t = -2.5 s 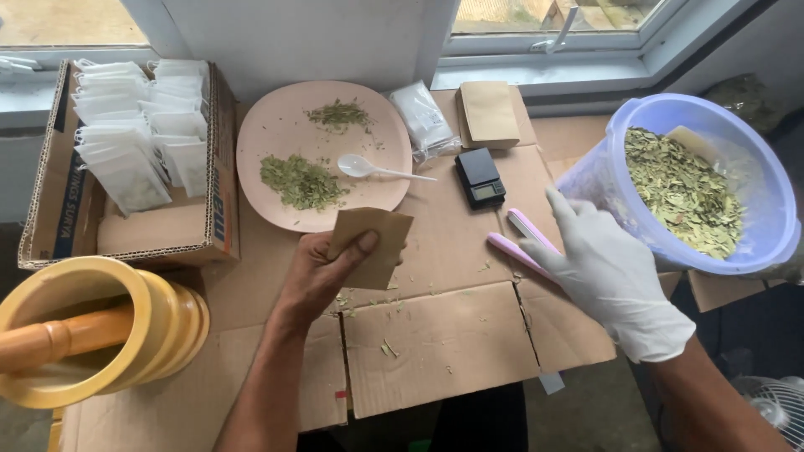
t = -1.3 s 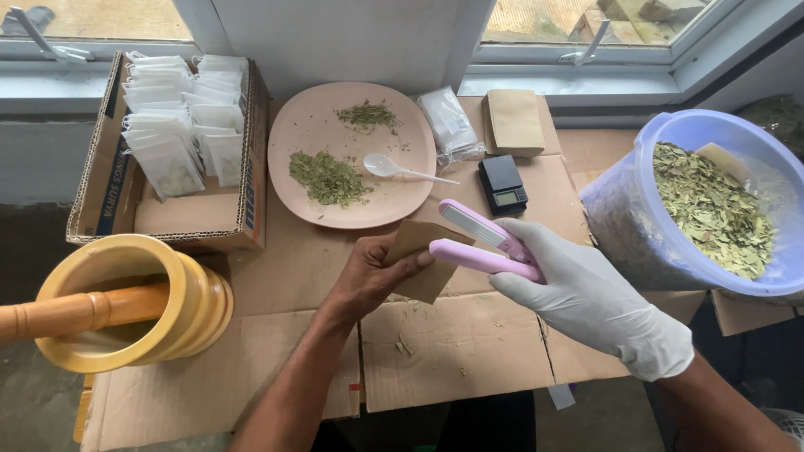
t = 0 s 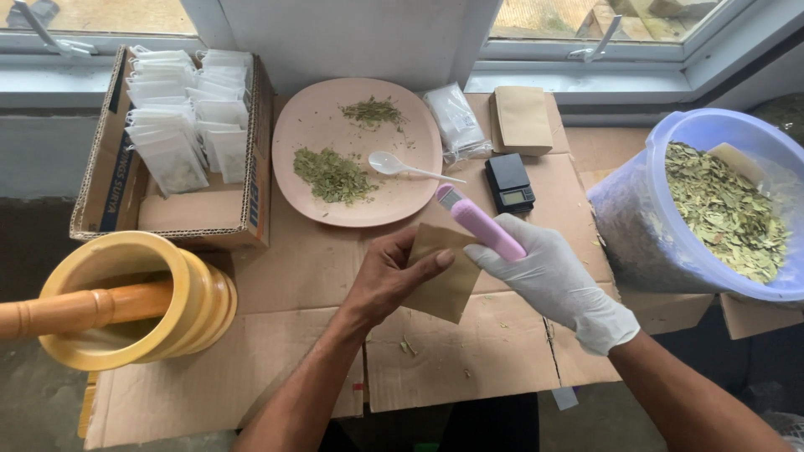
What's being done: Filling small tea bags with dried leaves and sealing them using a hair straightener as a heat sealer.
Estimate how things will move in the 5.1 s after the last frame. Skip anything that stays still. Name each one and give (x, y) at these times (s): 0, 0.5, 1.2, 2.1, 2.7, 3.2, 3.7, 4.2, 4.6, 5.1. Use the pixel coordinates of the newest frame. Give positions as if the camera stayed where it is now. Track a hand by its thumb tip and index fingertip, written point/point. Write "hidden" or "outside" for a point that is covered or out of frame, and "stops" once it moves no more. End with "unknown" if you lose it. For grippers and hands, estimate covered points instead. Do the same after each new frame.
pink hair straightener: (492, 235) (519, 243) (489, 255) (490, 257) (505, 236) (499, 235) (495, 238) (492, 240) (490, 244) (508, 228)
brown paper pouch: (442, 272) (430, 260) (438, 272) (442, 272) (452, 260) (446, 266) (444, 269) (441, 270) stops
left hand: (458, 257)/(458, 249) (429, 243)/(440, 229) (449, 255)/(450, 249) (460, 282)/(461, 244) (453, 267)/(455, 252) (448, 248)/(453, 236) (443, 245)/(451, 232) (442, 247)/(447, 239) (438, 248)/(443, 241) (438, 246)/(442, 247)
right hand: (472, 256)/(479, 246) (508, 263)/(506, 221) (471, 279)/(473, 242) (477, 276)/(477, 249) (491, 252)/(489, 229) (485, 251)/(486, 232) (483, 252)/(482, 234) (477, 260)/(476, 238) (475, 262)/(473, 241) (500, 243)/(496, 219)

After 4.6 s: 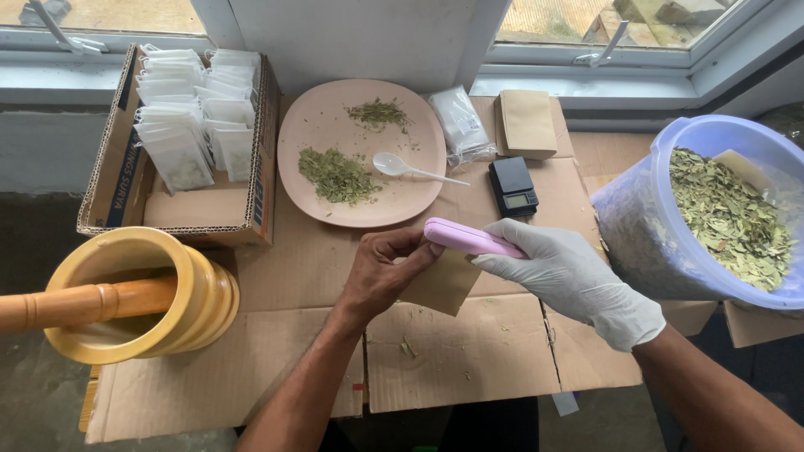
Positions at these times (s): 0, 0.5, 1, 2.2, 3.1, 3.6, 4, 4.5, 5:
pink hair straightener: (492, 245) (511, 229) (549, 253) (551, 268) stops
brown paper pouch: (441, 272) (440, 267) (420, 254) (363, 235) (149, 190) hidden hidden hidden hidden
left hand: (441, 249)/(446, 242) (441, 247)/(444, 247) (408, 228)/(411, 232) (335, 218)/(342, 215) (366, 277)/(386, 264) (373, 279)/(357, 304) (365, 279)/(385, 272) (368, 277)/(386, 267) (372, 273)/(388, 256)
right hand: (478, 263)/(476, 242) (503, 244)/(499, 221) (539, 277)/(547, 239) (380, 232)/(384, 221) (166, 152)/(177, 171) (169, 211)/(179, 209) (141, 217)/(179, 221) (154, 191)/(192, 206) (207, 113)/(200, 121)

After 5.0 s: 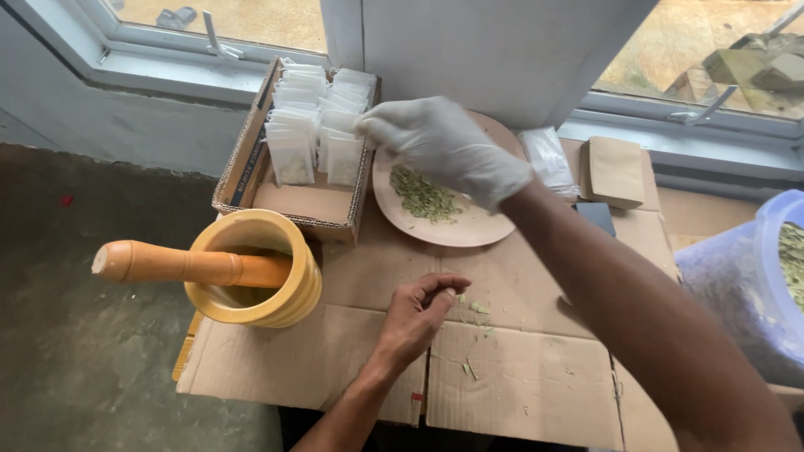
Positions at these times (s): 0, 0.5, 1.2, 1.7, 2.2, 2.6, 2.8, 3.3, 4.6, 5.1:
white filled tea bag: (343, 161) (343, 161) (343, 161) (343, 161) hidden hidden hidden (341, 137) (515, 285) (491, 273)
left hand: (451, 292)/(468, 278) (453, 292)/(465, 277) (454, 287)/(466, 271) (404, 200)/(413, 182) (331, 145)/(329, 117) (331, 153)/(317, 131) (335, 153)/(316, 133) (330, 141)/(334, 132) (526, 285)/(523, 275) (489, 271)/(489, 258)
right hand: (357, 127)/(345, 133) (586, 222)/(585, 207) (510, 305)/(505, 286) (510, 303)/(507, 286) (520, 301)/(511, 288) (511, 302)/(506, 285) (511, 302)/(505, 284) (511, 300)/(505, 284) (543, 288)/(546, 272) (612, 335)/(631, 296)

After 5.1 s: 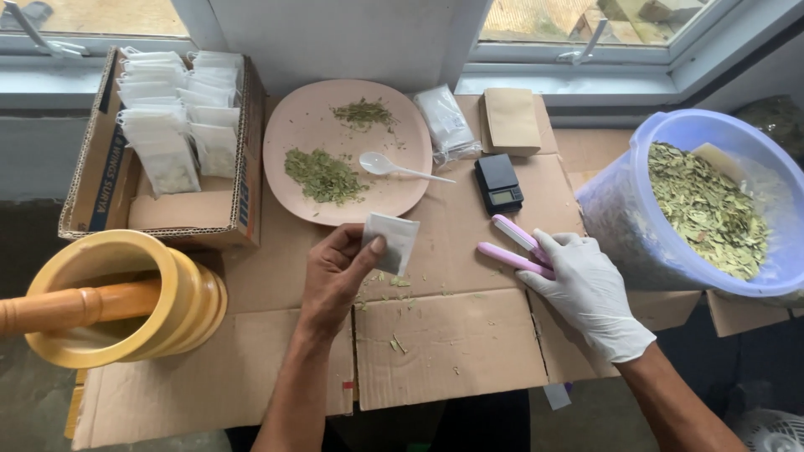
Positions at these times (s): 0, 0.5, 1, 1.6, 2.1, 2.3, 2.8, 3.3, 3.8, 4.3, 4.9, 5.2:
pink hair straightener: (528, 252) (500, 246) (461, 254) (454, 254) stops
white filled tea bag: (389, 244) (411, 255) (412, 258) (415, 266) stops
left hand: (382, 242)/(384, 229) (409, 256)/(411, 243) (411, 262)/(416, 244) stops
right hand: (521, 279)/(535, 239) (492, 272)/(503, 223) (448, 279)/(456, 232) (443, 275)/(449, 240) stops

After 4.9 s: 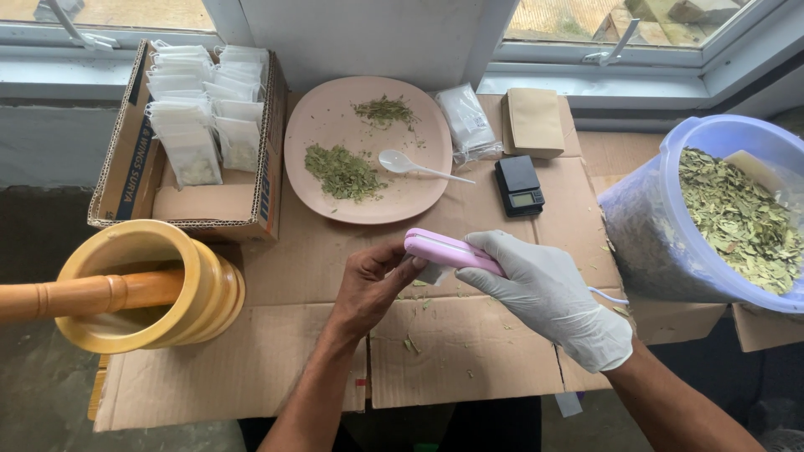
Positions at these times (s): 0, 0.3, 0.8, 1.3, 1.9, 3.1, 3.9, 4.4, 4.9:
pink hair straightener: (471, 256) (472, 256) (474, 258) (517, 243) (528, 260) (534, 268) stops
white filled tea bag: (432, 269) (432, 269) (432, 270) (418, 255) (415, 252) (417, 251) (418, 252) (422, 252) (442, 269)
brown paper pouch: (535, 119) (535, 119) (535, 119) (535, 119) (535, 119) (535, 119) (539, 116) (548, 104) (441, 226)
left hand: (428, 261)/(434, 243) (429, 261)/(437, 242) (429, 262)/(438, 244) (413, 250)/(420, 239) (405, 246)/(412, 237) (406, 246)/(414, 237) (408, 245)/(416, 236) (411, 251)/(422, 240) (439, 271)/(441, 261)
right hand: (458, 272)/(465, 241) (459, 273)/(465, 243) (460, 275)/(469, 244) (510, 260)/(516, 221) (519, 282)/(522, 249) (568, 149)/(568, 140) (546, 147)/(549, 131) (591, 97)/(588, 114) (465, 208)/(456, 195)

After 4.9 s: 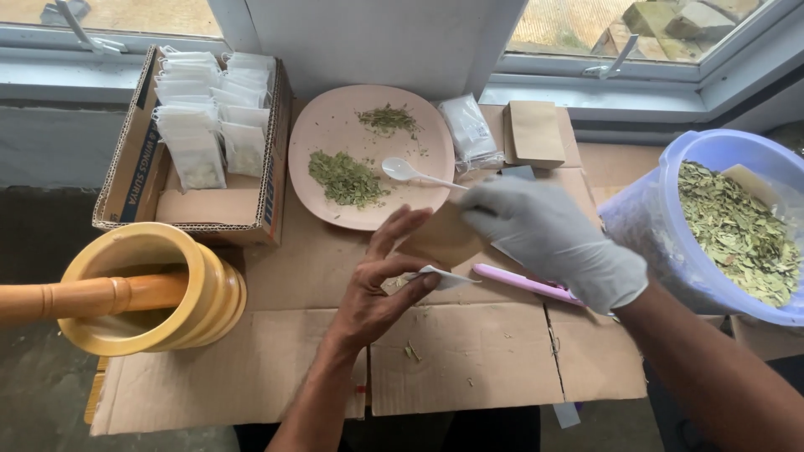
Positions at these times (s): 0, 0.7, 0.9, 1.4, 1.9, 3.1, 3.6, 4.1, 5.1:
white filled tea bag: (445, 276) (435, 266) (434, 270) (502, 195) (459, 232) (450, 242) stops
brown paper pouch: (445, 234) (421, 240) (421, 242) (415, 254) (431, 275) (431, 270) (440, 274) (427, 280) (430, 260)
left hand: (441, 278)/(443, 269) (425, 269)/(430, 259) (427, 273)/(433, 261) (412, 264)/(401, 238) (416, 268)/(422, 242) (456, 285)/(440, 231) (469, 319)/(431, 221) (439, 271)/(424, 258) (448, 254)/(427, 273)
right hand: (468, 216)/(459, 204) (437, 279)/(453, 249) (429, 268)/(451, 264) (526, 190)/(547, 200) (471, 243)/(452, 225) (448, 259)/(444, 257) (454, 264)/(447, 259) (446, 269)/(449, 266) (438, 271)/(448, 264)

